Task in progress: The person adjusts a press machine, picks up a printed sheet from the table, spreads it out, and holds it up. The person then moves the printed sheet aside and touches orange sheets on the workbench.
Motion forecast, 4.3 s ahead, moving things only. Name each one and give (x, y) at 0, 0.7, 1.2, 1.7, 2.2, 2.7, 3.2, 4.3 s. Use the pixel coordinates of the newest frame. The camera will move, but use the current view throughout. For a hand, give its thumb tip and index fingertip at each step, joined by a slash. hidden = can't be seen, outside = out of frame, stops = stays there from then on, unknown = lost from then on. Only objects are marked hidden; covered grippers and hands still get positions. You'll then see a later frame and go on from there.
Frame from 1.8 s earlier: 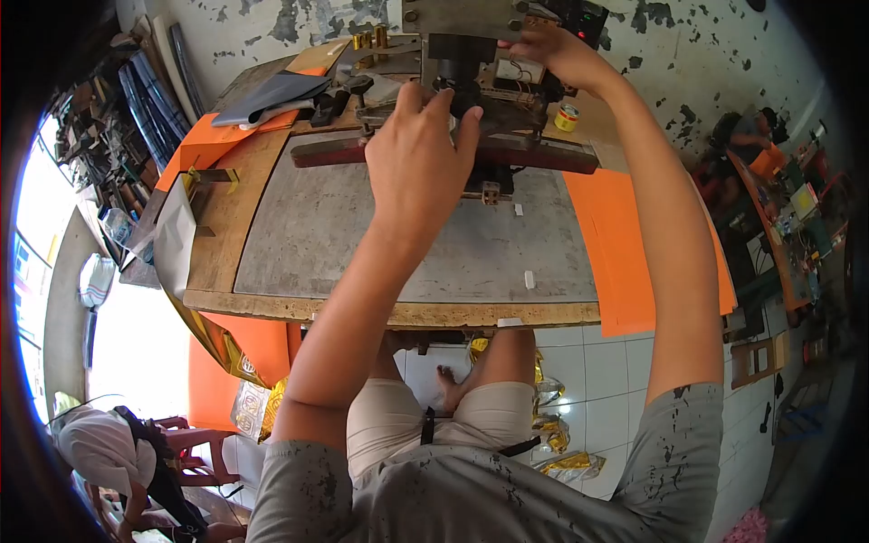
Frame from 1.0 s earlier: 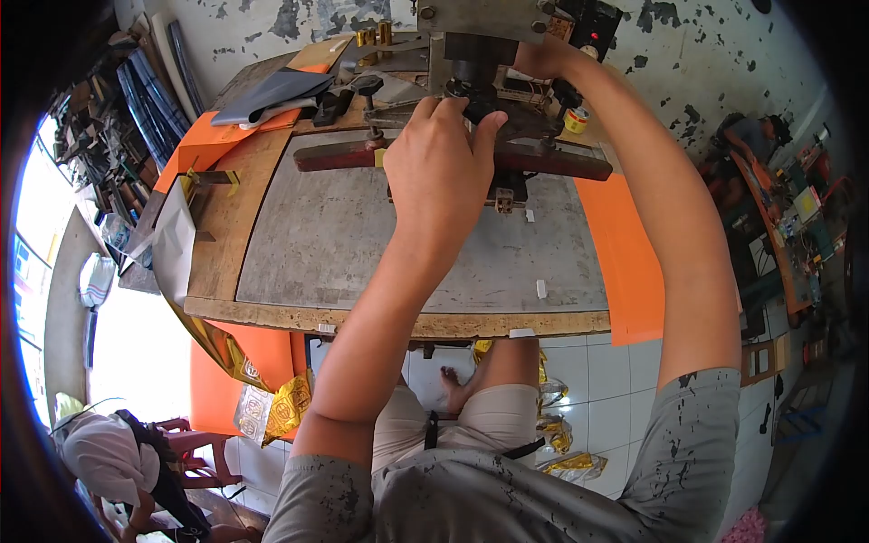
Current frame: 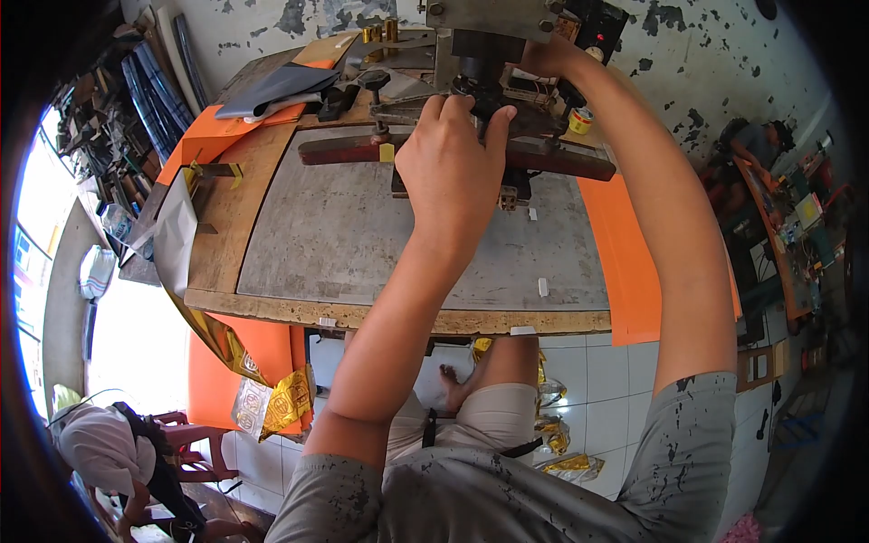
left hand: (510, 113)/(466, 105) (511, 117)/(467, 108) (501, 118)/(466, 109) (495, 118)/(462, 116) (492, 116)/(465, 107) (491, 116)/(466, 105) (412, 97)/(389, 75) (384, 84)/(376, 68)
right hand: (500, 54)/(506, 46) (503, 63)/(514, 57) (538, 73)/(536, 60) (500, 55)/(501, 41) (501, 52)/(502, 43) (489, 51)/(491, 41) (543, 64)/(539, 55) (571, 102)/(565, 83)

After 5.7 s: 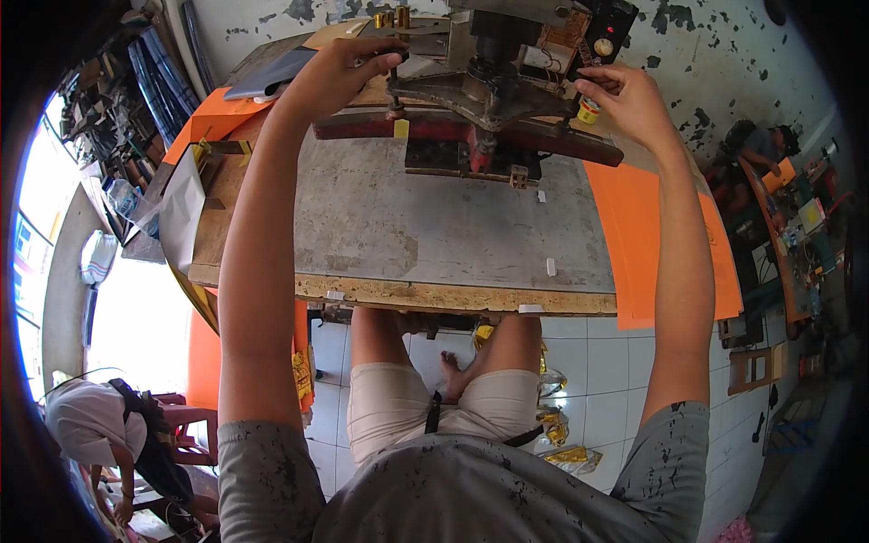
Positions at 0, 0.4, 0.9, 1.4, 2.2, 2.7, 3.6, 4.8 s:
dark sheet with gold printing: (272, 76) (272, 76) (272, 76) (272, 76) (272, 76) (272, 76) (272, 76) (247, 23)
left hand: (400, 59)/(398, 47) (399, 59)/(400, 47) (399, 59)/(400, 47) (402, 60)/(396, 45) (408, 60)/(391, 47) (394, 70)/(383, 39) (265, 122)/(263, 116) (195, 7)/(191, 14)
right hand: (576, 84)/(584, 73) (582, 85)/(577, 70) (584, 89)/(574, 72) (581, 86)/(580, 70) (577, 86)/(584, 76) (581, 97)/(590, 71) (558, 322)/(579, 302) (561, 322)/(581, 304)

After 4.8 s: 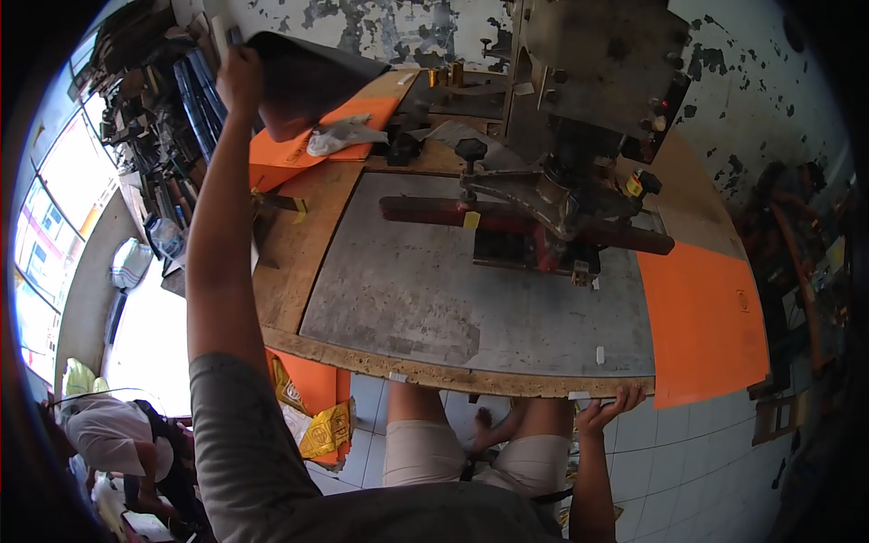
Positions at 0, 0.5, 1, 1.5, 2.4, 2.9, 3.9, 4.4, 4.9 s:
dark sheet with gold printing: (307, 79) (185, 496) (536, 496) (536, 462) (519, 339) (514, 327) (503, 323) (504, 322) (507, 337)
right hand: (599, 401)/(620, 386) outside/(532, 538) (671, 430)/(664, 409) (692, 408)/(681, 397) (678, 354)/(684, 346) (650, 367)/(686, 352) (595, 403)/(611, 377) (595, 403)/(612, 378) (602, 402)/(603, 384)

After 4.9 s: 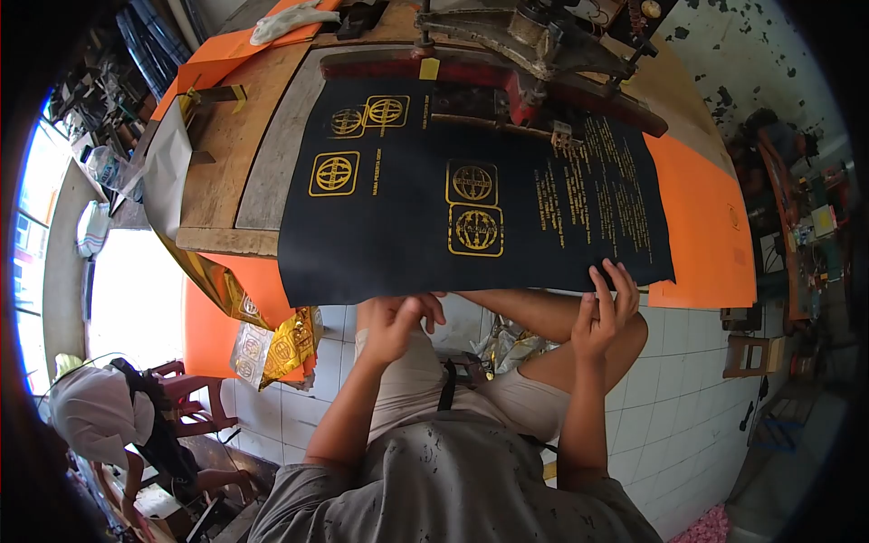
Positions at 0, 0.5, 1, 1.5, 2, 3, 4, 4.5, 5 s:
dark sheet with gold printing: (472, 198) (468, 226) (456, 241) (457, 237) (459, 216) (461, 213) (475, 243) (505, 273) (499, 349)
left hand: (416, 295)/(438, 307) (375, 329)/(407, 337) (363, 370)/(387, 376) (422, 321)/(419, 281) (453, 203)/(432, 153) (460, 210)/(438, 158) (452, 237)/(430, 190) (369, 236)/(334, 204) (401, 260)/(402, 254)
right hand: (592, 292)/(592, 270) (601, 326)/(591, 307) (566, 360)/(564, 347) (576, 355)/(563, 345) (581, 364)/(563, 348) (579, 365)/(563, 346) (589, 360)/(591, 353) (601, 389)/(603, 368) (572, 448)/(559, 433)

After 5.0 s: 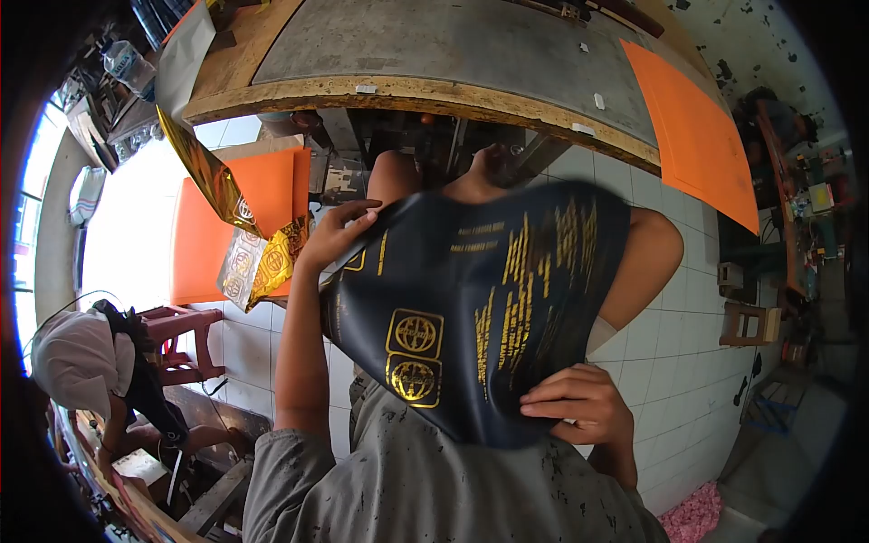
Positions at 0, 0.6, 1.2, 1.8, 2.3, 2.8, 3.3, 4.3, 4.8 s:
dark sheet with gold printing: (468, 310) (425, 326) (454, 117) (467, 76) (471, 82) (475, 89) (469, 87) (469, 112) (455, 106)
left hand: (374, 214)/(378, 209) (336, 210)/(337, 190) outside outside outside outside outside (329, 21)/(323, 13) (327, 1)/outside
right hand: (542, 426)/(526, 408) (509, 251)/(499, 220) (700, 102)/(707, 101) (674, 59)/(679, 58) (662, 57)/(672, 58) (660, 67)/(663, 60) (653, 73)/(659, 68) (621, 75)/(628, 76) (608, 44)/(609, 40)

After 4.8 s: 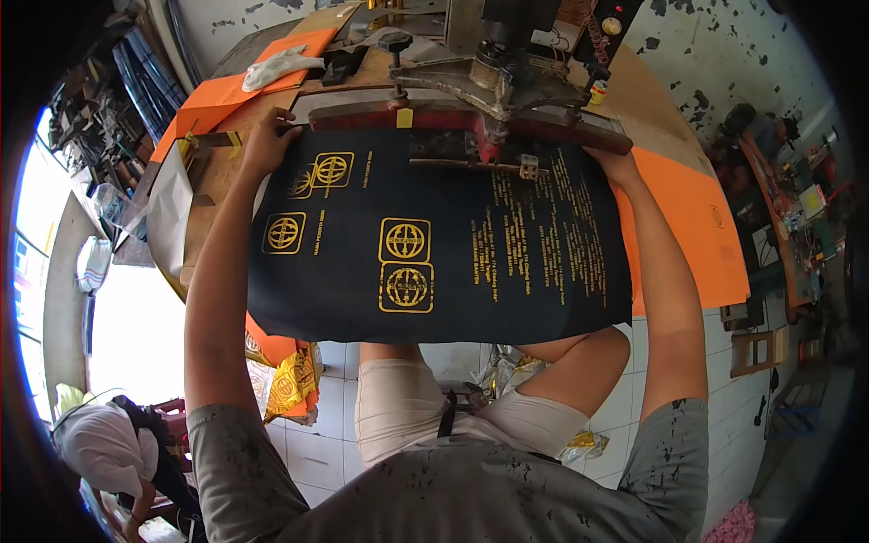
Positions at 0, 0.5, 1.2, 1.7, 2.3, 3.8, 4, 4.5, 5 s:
dark sheet with gold printing: (437, 233) (423, 218) (420, 218) (420, 218) (420, 218) (417, 274) (421, 270) (422, 263) (423, 262)
left hand: (297, 129)/(288, 119) (287, 117)/(279, 107) (365, 360)/(371, 365) (459, 369)/(458, 377) (450, 371)/(447, 372) (343, 388)/(344, 357) (386, 364)/(372, 316) (440, 253)/(414, 206) (445, 251)/(416, 203)
right hand: (587, 140)/(587, 132) (578, 130)/(573, 119) (622, 311)/(631, 287) (577, 325)/(614, 303) (575, 330)/(615, 307) (573, 362)/(563, 349) (568, 365)/(556, 355) (575, 365)/(559, 360) (580, 375)/(560, 361)

